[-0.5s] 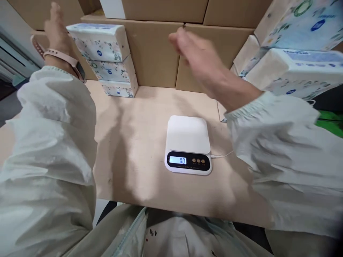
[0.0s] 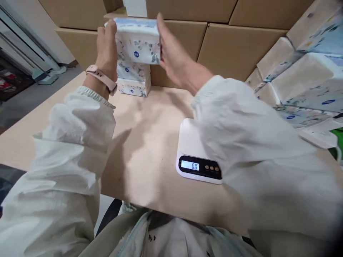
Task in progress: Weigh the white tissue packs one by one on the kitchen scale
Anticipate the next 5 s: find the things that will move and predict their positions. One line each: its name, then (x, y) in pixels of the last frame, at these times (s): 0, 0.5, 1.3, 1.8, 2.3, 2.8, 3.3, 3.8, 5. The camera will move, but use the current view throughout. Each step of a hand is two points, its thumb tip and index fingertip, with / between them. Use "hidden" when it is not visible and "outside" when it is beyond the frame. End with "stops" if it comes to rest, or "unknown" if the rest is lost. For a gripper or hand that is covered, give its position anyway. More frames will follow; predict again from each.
white Manhua tissue pack: (155, 71) (212, 122) (211, 128) (211, 128) (211, 128) (211, 128) (211, 128) (211, 128) outside

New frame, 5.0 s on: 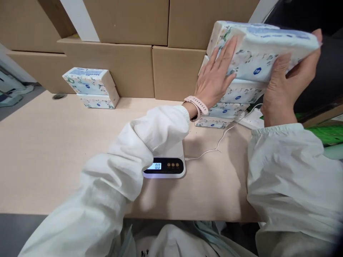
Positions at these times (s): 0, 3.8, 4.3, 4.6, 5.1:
white Manhua tissue pack: (265, 51) (256, 50) (261, 53) (266, 57) (271, 55)
left hand: (183, 117)/(179, 125) (232, 71)/(203, 59) (240, 77)/(205, 52) (241, 83)/(207, 60) (247, 60)/(248, 31)
right hand: (284, 58)/(297, 36) (222, 99)/(256, 74) (227, 101)/(262, 78) (231, 103)/(266, 78) (255, 88)/(292, 59)

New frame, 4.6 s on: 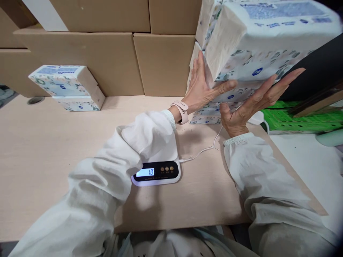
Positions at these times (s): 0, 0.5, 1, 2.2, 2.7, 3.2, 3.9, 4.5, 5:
white Manhua tissue pack: (265, 41) (270, 39) (261, 35) (265, 43) stops
white Manhua tissue pack: (63, 81) (63, 81) (63, 81) (63, 81) (63, 81) (90, 88) (148, 134) (153, 131) (153, 131)
left hand: (235, 75)/(197, 48) (243, 47)/(244, 7) (232, 58)/(221, 13) (115, 28)/outside unknown
right hand: (225, 99)/(265, 68) (252, 80)/(295, 42) (232, 83)/(260, 55) unknown

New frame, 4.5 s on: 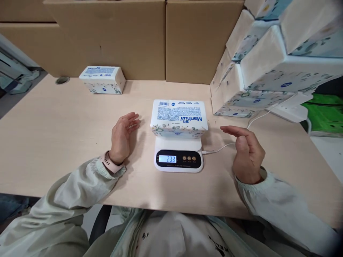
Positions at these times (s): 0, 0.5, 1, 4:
left hand: (127, 117)/(134, 115) (123, 116)/(133, 115) (126, 117)/(134, 116) (142, 124)/(149, 111)
right hand: (237, 137)/(225, 128) (237, 140)/(222, 131) (233, 142)/(218, 133) (223, 135)/(218, 116)

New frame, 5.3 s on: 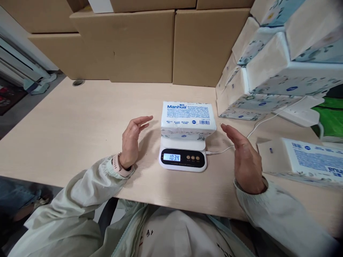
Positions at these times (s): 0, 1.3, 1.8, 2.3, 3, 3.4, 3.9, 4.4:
white Manhua tissue pack: (319, 30) (319, 30) outside (224, 85) (188, 120) stops
white Manhua tissue pack: (188, 120) hidden (339, 151) stops

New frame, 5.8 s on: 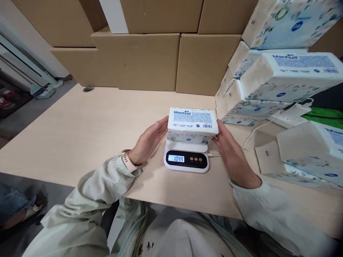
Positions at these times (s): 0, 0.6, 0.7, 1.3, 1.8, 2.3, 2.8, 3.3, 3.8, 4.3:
white Manhua tissue pack: (192, 125) (122, 137) (126, 130) (132, 96) stops
white Manhua tissue pack: (289, 77) (289, 77) (289, 77) (289, 77) (244, 77) (191, 125) stops
left hand: (160, 120)/(173, 116) (128, 154)/(114, 130) (128, 143)/(120, 123) (221, 66)/(221, 61) unknown
right hand: (215, 140)/(218, 118) (126, 152)/(137, 126) (131, 150)/(140, 123) outside (296, 92)/(285, 78) (220, 146)/(219, 128) (253, 140)/(239, 131) (261, 138)/(244, 133) (243, 140)/(243, 133) (241, 140)/(238, 135)

